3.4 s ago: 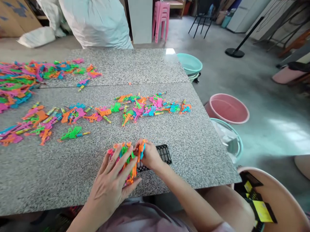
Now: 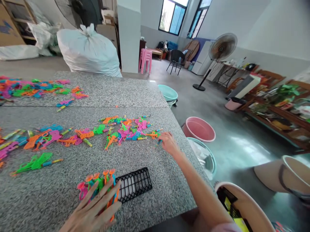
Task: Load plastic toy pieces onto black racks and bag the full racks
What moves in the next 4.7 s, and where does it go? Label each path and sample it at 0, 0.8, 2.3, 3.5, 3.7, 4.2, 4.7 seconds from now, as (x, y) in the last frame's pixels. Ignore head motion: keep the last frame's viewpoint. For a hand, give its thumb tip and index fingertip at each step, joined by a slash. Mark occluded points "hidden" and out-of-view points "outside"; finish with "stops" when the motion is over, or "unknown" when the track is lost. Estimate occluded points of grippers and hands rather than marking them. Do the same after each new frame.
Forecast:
blue and green toy gun: (159, 137) (143, 164) (116, 181) stops
orange and green toy gun: (153, 135) (153, 135) (159, 162) (120, 192) stops
blue and pink toy gun: (136, 137) (136, 137) (136, 137) (133, 137) (137, 144) (134, 148) (139, 171)
left hand: (111, 212)/(121, 201) (110, 212)/(118, 208) (116, 211)/(120, 208) (117, 212)/(126, 198) (117, 211)/(124, 199) (118, 212)/(124, 200) (116, 214)/(123, 203)
right hand: (161, 140)/(156, 141) (135, 175)/(137, 167) (151, 171)/(151, 171) (144, 142)/(138, 135) (149, 151)/(144, 142) (130, 162)/(137, 150) (131, 177)/(129, 172)

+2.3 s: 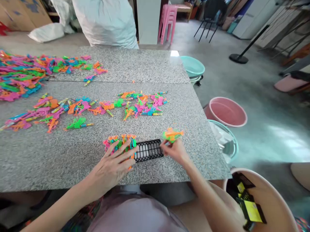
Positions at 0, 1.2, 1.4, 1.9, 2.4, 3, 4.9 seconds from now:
orange and green toy gun: (172, 135) (136, 153) (136, 153) (136, 153) (136, 153) hidden hidden
blue and pink toy gun: (152, 112) (148, 111) (152, 117) (149, 121) (152, 141) (135, 142) (135, 141)
left hand: (132, 164)/(136, 164) (134, 165)/(140, 158) (133, 164)/(139, 158) (134, 165)/(139, 159) (133, 166)/(138, 161) (134, 166)/(139, 161) (138, 163)/(141, 158)
right hand: (164, 144)/(164, 143) (159, 117)/(154, 111) (163, 126)/(159, 117) (145, 133)/(152, 124) (146, 145)/(144, 140) (136, 144)/(132, 139) (152, 149)/(147, 144)

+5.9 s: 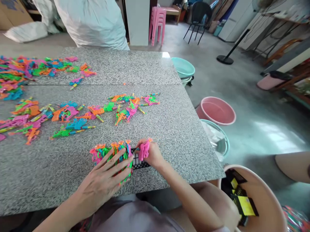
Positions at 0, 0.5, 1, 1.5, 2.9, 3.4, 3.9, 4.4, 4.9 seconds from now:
pink toy gun: (144, 150) (131, 151) (131, 152) (131, 152) hidden hidden hidden hidden hidden
pink and green toy gun: (150, 101) (150, 101) (146, 99) (152, 114) (133, 159) (133, 155) (133, 155) hidden hidden
green and pink toy gun: hidden hidden (151, 97) (151, 97) (151, 97) (151, 97) (149, 102) (137, 151) (133, 151)
left hand: (127, 178)/(134, 170) (128, 177)/(133, 171) (122, 171)/(128, 169) (126, 177)/(133, 170) (128, 172)/(137, 159) (131, 174)/(136, 164) (128, 174)/(136, 166) (127, 176)/(135, 166) (128, 178)/(135, 170)
right hand: (138, 151)/(137, 149) (132, 151)/(130, 148) (148, 107)/(143, 105) (161, 119)/(158, 114) (138, 168)/(134, 164) (154, 126)/(150, 122) (159, 106)/(156, 105) (136, 153)/(131, 151) (135, 151)/(133, 152)

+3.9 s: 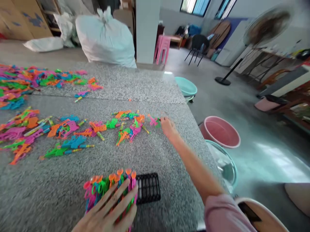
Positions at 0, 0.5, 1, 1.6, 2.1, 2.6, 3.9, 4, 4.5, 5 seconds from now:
green and pink toy gun: (154, 121) (139, 182) (135, 182) (135, 185) (145, 179) (135, 179) (142, 203) (144, 202) (135, 184) (135, 184)
pink and blue toy gun: hidden (134, 131) (134, 131) (134, 131) (134, 131) (134, 131) (134, 131) (134, 131) (134, 131) (138, 142)
left hand: (128, 222)/(138, 207) (126, 222)/(137, 206) (127, 226)/(136, 211) (127, 224)/(136, 210) (123, 221)/(135, 209) (127, 223)/(135, 214) (126, 217)/(138, 210) (126, 216)/(138, 209) (129, 213)/(142, 201) (125, 219)/(141, 206)
right hand: (164, 125)/(160, 124) (137, 183)/(132, 180) (137, 180)/(133, 181) (138, 180)/(135, 182) (137, 180)/(134, 180) (134, 180)/(131, 179) (139, 205)/(137, 204) (139, 205)/(137, 203) (149, 166)/(143, 164) (149, 147)/(145, 146)

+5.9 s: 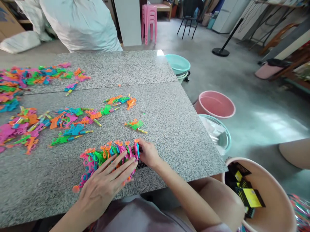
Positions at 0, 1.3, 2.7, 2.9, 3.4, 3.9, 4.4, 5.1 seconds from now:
green and orange toy gun: (135, 125) (153, 140) hidden hidden hidden hidden hidden hidden
orange toy gun: (131, 102) (131, 102) (129, 102) (133, 120) (143, 123) (134, 151) (131, 153) (117, 146)
green and blue toy gun: (124, 100) (124, 100) (124, 100) (124, 100) (124, 100) (124, 100) (124, 100) (126, 106)
left hand: (125, 177)/(137, 164) (139, 173)/(141, 157) (128, 171)/(136, 160) unknown
right hand: (137, 151)/(134, 148) (148, 154)/(149, 148) (128, 114)/(125, 113) (129, 129)/(126, 127) (141, 133)/(139, 132) (132, 152)/(129, 149) (130, 150)/(127, 147) (133, 105)/(130, 106)

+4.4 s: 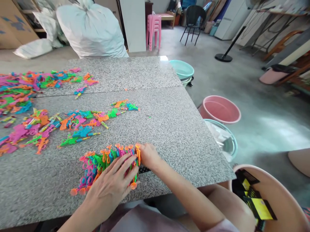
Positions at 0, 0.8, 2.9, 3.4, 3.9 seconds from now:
orange toy gun: (139, 155) (126, 148) stops
green and blue toy gun: (131, 107) (132, 109) hidden (129, 167) (129, 167)
orange and green toy gun: (120, 104) (120, 104) (120, 104) (132, 113) (137, 130)
right hand: (136, 152)/(133, 149) (139, 108)/(136, 109) (136, 106)/(131, 105) (139, 111)/(136, 111) (142, 135)/(144, 133)

